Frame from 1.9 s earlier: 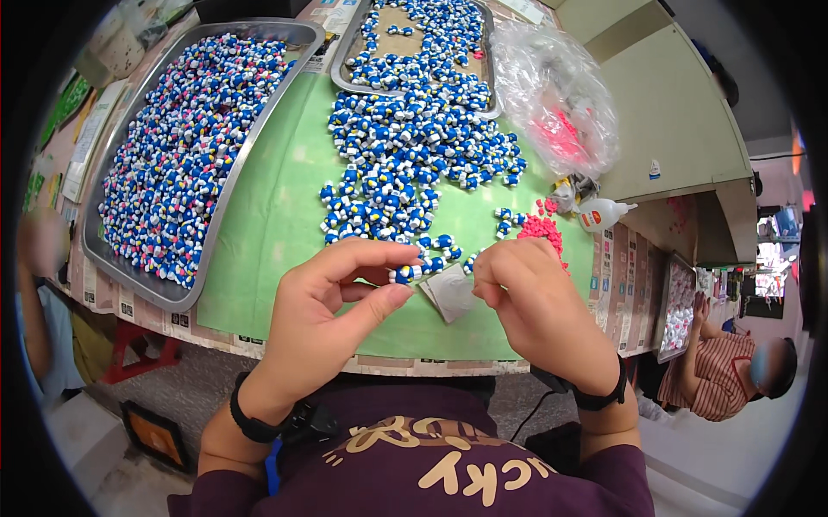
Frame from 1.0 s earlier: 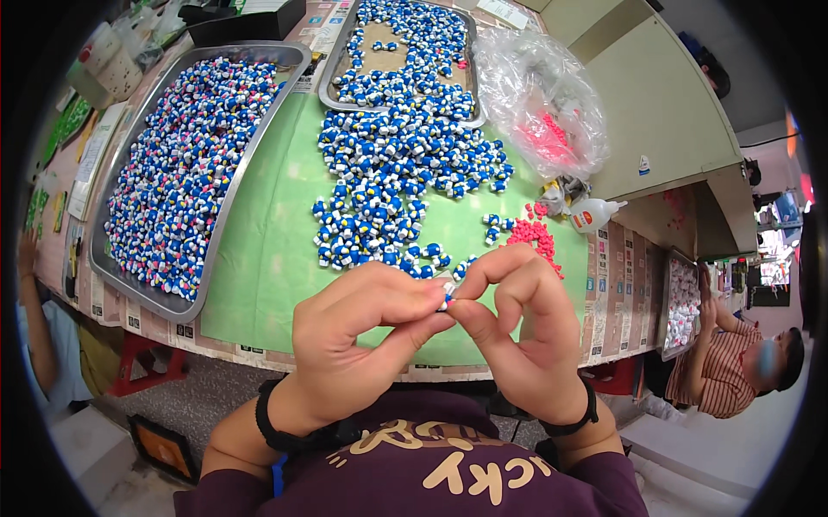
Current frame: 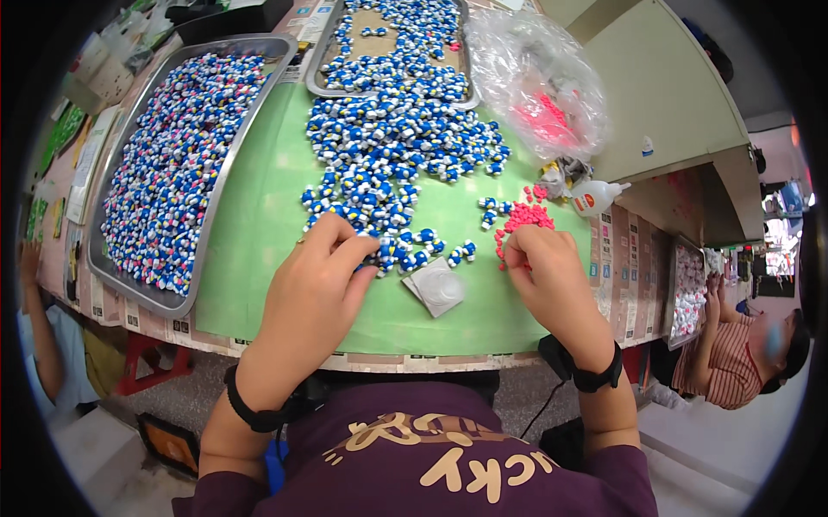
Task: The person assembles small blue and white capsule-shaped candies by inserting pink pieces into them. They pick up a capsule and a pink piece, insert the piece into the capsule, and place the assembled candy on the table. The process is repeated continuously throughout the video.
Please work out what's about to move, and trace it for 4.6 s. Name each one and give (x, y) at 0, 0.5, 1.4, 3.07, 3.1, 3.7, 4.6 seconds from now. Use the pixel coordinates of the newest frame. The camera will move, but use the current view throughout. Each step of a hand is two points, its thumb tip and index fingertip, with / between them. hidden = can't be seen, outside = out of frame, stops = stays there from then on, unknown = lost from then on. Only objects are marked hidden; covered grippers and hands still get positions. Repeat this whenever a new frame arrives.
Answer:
blue and white capsule figure: hidden (363, 270) (365, 269) hidden hidden (364, 265) (425, 284)
small pink piece: hidden hidden hidden (462, 322) (465, 325) (452, 310) (432, 287)
left hand: (365, 270)/(370, 251) (360, 280)/(356, 272) (363, 280)/(362, 265) (444, 326)/(452, 319) (445, 329)/(454, 323) (360, 278)/(368, 229) (419, 303)/(419, 276)
right hand: (518, 261)/(519, 257) (514, 257)/(517, 251) (511, 266)/(512, 260) (476, 321)/(493, 331) (474, 325)/(496, 334) (484, 276)/(477, 275) (448, 288)/(484, 295)

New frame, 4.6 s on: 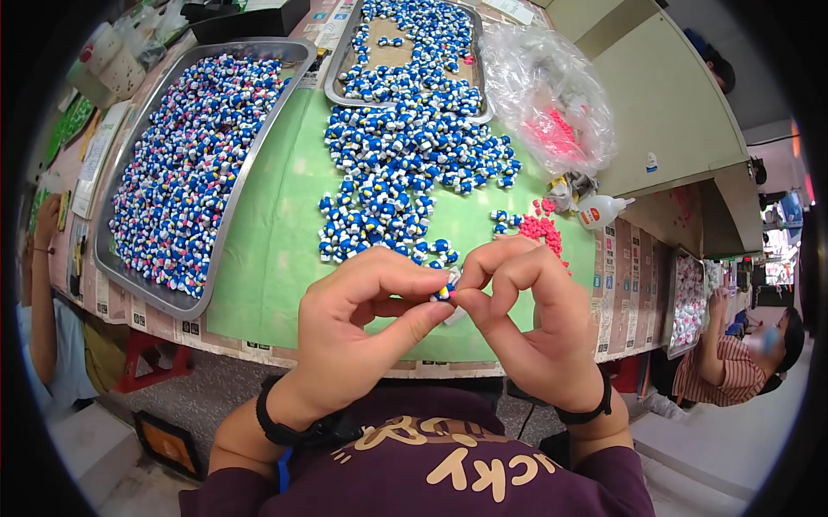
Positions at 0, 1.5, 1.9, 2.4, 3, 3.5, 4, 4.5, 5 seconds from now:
blue and white capsule figure: hidden hidden hidden hidden (391, 279) (446, 284) (203, 222) hidden hidden
small pink piece: hidden hidden hidden (464, 324) (460, 306) (455, 289) hidden hidden hidden
left hand: (438, 311)/(439, 285) (373, 307)/(378, 290) (473, 333)/(492, 323) (447, 334)/(463, 327) (391, 293)/(394, 262) (437, 308)/(434, 278) (209, 239)/(194, 237) (390, 304)/(395, 285) (389, 305)/(396, 291)
right hand: (465, 298)/(502, 305) (530, 294)/(528, 291) (493, 331)/(520, 335) (481, 339)/(492, 339) (499, 289)/(499, 284) (466, 295)/(491, 297) (534, 262)/(556, 253) (528, 279)/(527, 277) (528, 283)/(528, 280)

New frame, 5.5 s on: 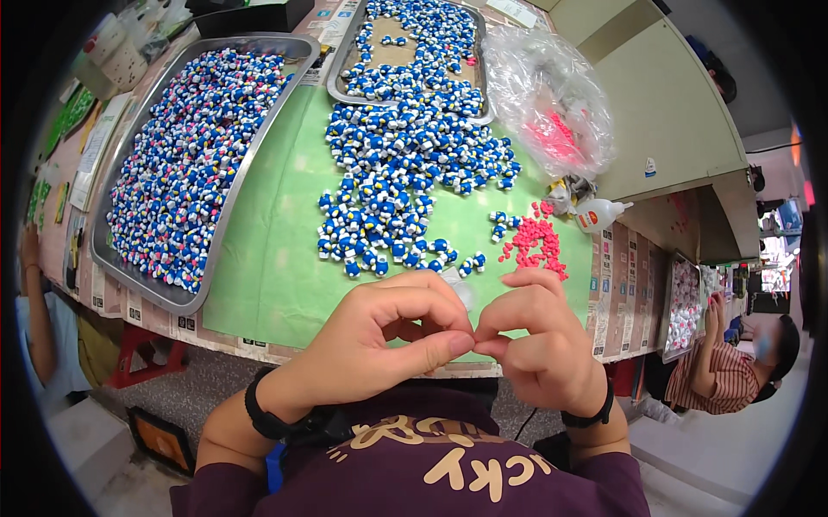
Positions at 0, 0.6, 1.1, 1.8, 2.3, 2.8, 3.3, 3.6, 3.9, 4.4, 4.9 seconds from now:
blue and white capsule figure: hidden (398, 282) (429, 292) (437, 308) hidden hidden hidden hidden hidden hidden hidden
small pink piece: hidden hidden (478, 301) (442, 314) hidden hidden hidden hidden hidden hidden hidden
blue and white capsule figure: hidden hidden hidden hidden hidden hidden hidden hidden hidden (425, 301) (420, 281)
small pink piece: hidden hidden hidden hidden hidden hidden hidden (495, 325) (490, 317) (484, 306) (478, 295)
left hand: (461, 346)/(464, 341) (393, 295)/(403, 267) (426, 313)/(414, 280) (434, 331)/(425, 316) (166, 224)/(151, 215) (386, 283)/(383, 259) (377, 286)/(376, 277) (442, 323)/(460, 315) (467, 339)/(472, 337) (414, 299)/(435, 285) (410, 288)/(423, 263)
right hand: (479, 350)/(502, 354) (493, 285)/(486, 282) (483, 298)/(524, 298) (449, 310)/(492, 295) (531, 280)/(535, 275) (525, 274)/(520, 273) (517, 294)/(519, 288) (500, 328)/(523, 335) (484, 357)/(505, 361) (505, 307)/(504, 305) (492, 302)/(502, 304)

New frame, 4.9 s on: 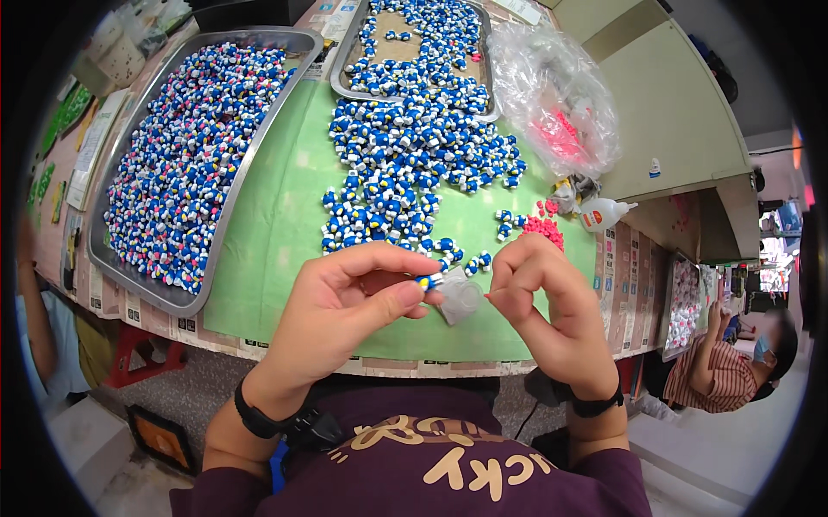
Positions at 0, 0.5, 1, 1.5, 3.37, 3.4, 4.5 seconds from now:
blue and white capsule figure: (428, 282) (474, 276) (463, 301) (305, 298) hidden hidden hidden
small pink piece: (486, 296) (479, 288) (469, 310) hidden hidden hidden hidden
left hand: (418, 289)/(430, 264) (449, 288)/(456, 262) (447, 328)/(449, 307) (301, 308)/(291, 292) (398, 306)/(417, 293) (411, 315)/(432, 301) (448, 328)/(464, 318)
right hand: (500, 303)/(511, 306) (481, 299)/(508, 315) (466, 310)/(516, 321) (539, 354)/(577, 358) (562, 297)/(564, 296) (561, 300)/(565, 298) (501, 332)/(505, 333)

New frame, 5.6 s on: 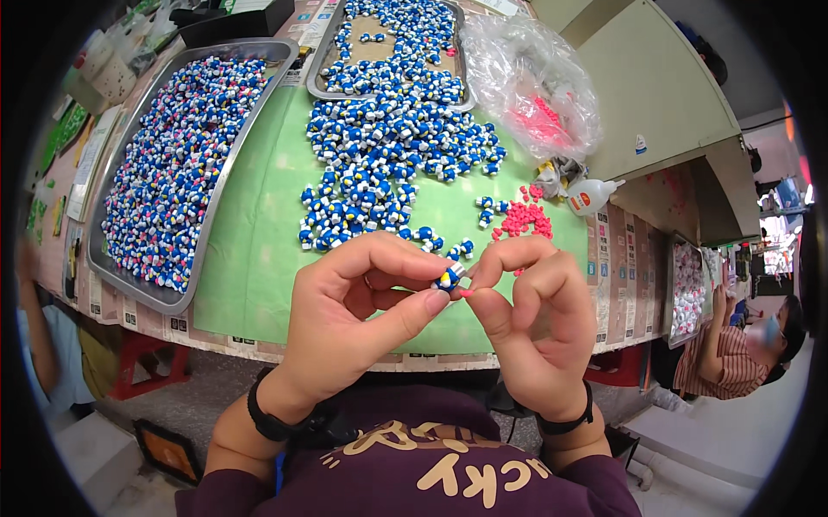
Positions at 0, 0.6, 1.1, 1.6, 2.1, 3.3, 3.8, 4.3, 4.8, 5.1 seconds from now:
blue and white capsule figure: (450, 278) (446, 314) hidden hidden hidden hidden hidden hidden hidden hidden
small pink piece: (464, 293) (451, 323) hidden hidden hidden hidden hidden hidden hidden hidden
blue and white capsule figure: hidden hidden hidden (353, 254) (339, 273) (450, 329) (404, 307) (359, 285) (401, 281) (428, 288)
small pink piece: hidden hidden hidden hidden hidden hidden hidden hidden (463, 278) (449, 304)
left hand: (435, 304)/(431, 271) (434, 333)/(430, 325) (148, 232)/(138, 224) (350, 270)/(352, 248) (343, 279)/(350, 264) (466, 338)/(471, 338) (435, 341)/(458, 327) (353, 297)/(368, 267) (397, 303)/(397, 261) (422, 314)/(416, 274)
right hand: (471, 296)/(508, 311) (457, 317)/(498, 288) (532, 283)/(536, 278) (535, 280)/(538, 274) (531, 281)/(533, 278) (491, 361)/(499, 362) (499, 339)/(505, 341) (487, 281)/(475, 279) (486, 288)/(494, 287) (456, 308)/(491, 330)

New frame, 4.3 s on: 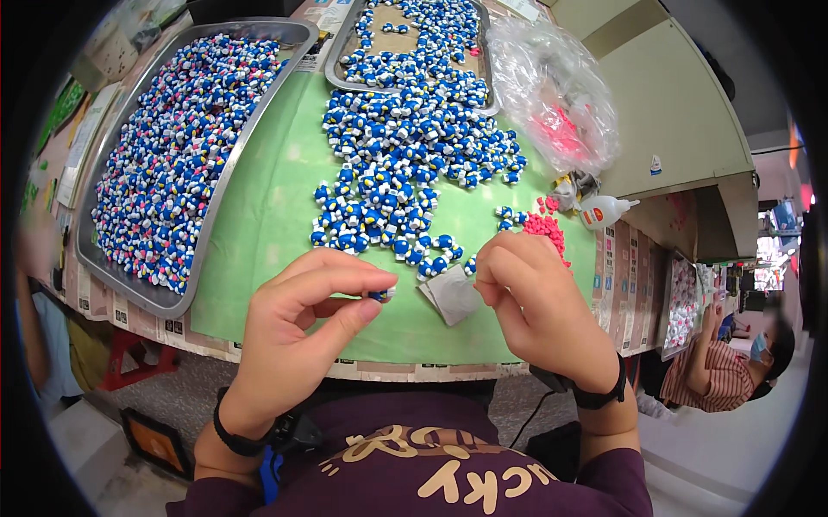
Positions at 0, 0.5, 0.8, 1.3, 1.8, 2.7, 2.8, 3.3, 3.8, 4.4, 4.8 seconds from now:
blue and white capsule figure: (380, 295) (426, 294) (457, 305) (451, 332) hidden hidden hidden hidden hidden hidden hidden
small pink piece: hidden (486, 293) (480, 323) (457, 342) hidden hidden hidden hidden hidden hidden hidden
blue and white capsule figure: hidden hidden hidden hidden hidden (302, 255) (299, 255) hidden hidden (366, 290) (452, 295)
small pink piece: hidden hidden hidden hidden hidden hidden hidden (500, 354) (478, 367) (478, 342) (477, 320)
left hand: (372, 307)/(391, 277) (420, 316)/(423, 272) (448, 330)/(448, 290) (441, 353)/(446, 340) (143, 230)/(130, 211) (310, 263)/(312, 243) (310, 263)/(314, 245) (484, 364)/(491, 359) (457, 375)/(466, 366) (361, 309)/(365, 275) (441, 322)/(434, 281)
right hand: (505, 293)/(496, 292) (508, 303)/(519, 305) (485, 326)/(522, 350) (459, 337)/(510, 340) (549, 277)/(559, 277) (522, 267)/(524, 264) (522, 277)/(522, 273) (507, 360)/(545, 373) (500, 373)/(513, 376) (497, 286)/(501, 280) (485, 325)/(530, 334)

